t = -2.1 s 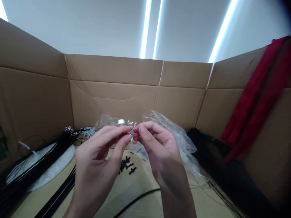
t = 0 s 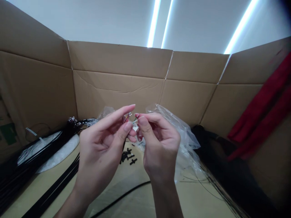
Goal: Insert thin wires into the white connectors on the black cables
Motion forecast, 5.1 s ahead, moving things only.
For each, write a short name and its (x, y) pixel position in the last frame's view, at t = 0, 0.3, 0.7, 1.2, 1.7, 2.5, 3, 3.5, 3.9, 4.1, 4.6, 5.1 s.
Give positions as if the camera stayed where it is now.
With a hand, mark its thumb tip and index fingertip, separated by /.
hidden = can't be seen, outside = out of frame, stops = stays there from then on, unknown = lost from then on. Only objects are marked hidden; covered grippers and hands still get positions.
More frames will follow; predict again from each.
black cable with white connector and thin colored wires: (130, 122) (127, 120) (124, 120) (135, 130) (135, 132) (130, 128) (131, 128) (140, 126) (141, 131) (141, 132) (140, 130) (139, 130)
left hand: (131, 122)/(135, 105) (131, 124)/(140, 108) (135, 122)/(137, 119) (140, 136)/(140, 135) (131, 127)/(135, 133) (125, 125)/(126, 137) (126, 124)/(126, 136) (138, 127)/(145, 125) (140, 134)/(144, 132) (141, 135)/(143, 131) (137, 131)/(138, 131) (140, 134)/(146, 131)
right hand: (137, 115)/(138, 119) (134, 118)/(133, 120) (138, 116)/(134, 125) (141, 116)/(143, 142) (140, 116)/(139, 143) (140, 117)/(136, 140) (143, 115)/(137, 139) (149, 111)/(142, 137) (162, 113)/(148, 122) (137, 125)/(142, 121) (141, 123)/(150, 117) (142, 118)/(144, 114)

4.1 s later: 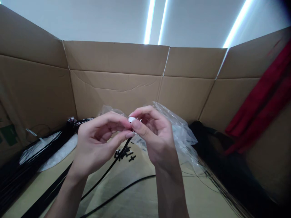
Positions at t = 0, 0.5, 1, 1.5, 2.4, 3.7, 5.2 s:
black cable with white connector and thin colored wires: (132, 128) (131, 126) (130, 126) (126, 132) (126, 129) (127, 129) (130, 130)
left hand: (133, 131)/(134, 127) (129, 127)/(129, 127) (132, 130)/(136, 127) (131, 127)/(129, 132) (128, 132)/(128, 134) (127, 132)/(127, 130) (127, 142)/(125, 128)
right hand: (128, 121)/(133, 117) (132, 119)/(141, 113) (133, 115)/(134, 111) (126, 120)/(122, 120) (127, 119)/(125, 117) (126, 117)/(129, 115) (130, 119)/(133, 115)

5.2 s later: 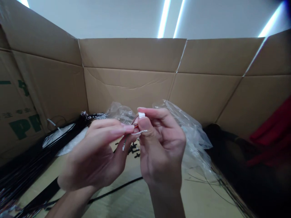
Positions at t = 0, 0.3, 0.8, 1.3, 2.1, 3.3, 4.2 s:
black cable with white connector and thin colored wires: (138, 125) (144, 135) (130, 150) (131, 140) (121, 122) (127, 122) (132, 129)
left hand: (134, 138)/(133, 123) (130, 147)/(132, 127) (133, 161)/(147, 174) (131, 156)/(138, 162) (125, 126)/(128, 120) (134, 129)/(122, 120) (135, 129)/(120, 122)
right hand: (139, 114)/(142, 111) (142, 126)/(145, 121) (124, 144)/(126, 142) (126, 136)/(129, 130) (122, 126)/(126, 137) (132, 117)/(132, 115) (126, 134)/(135, 138)

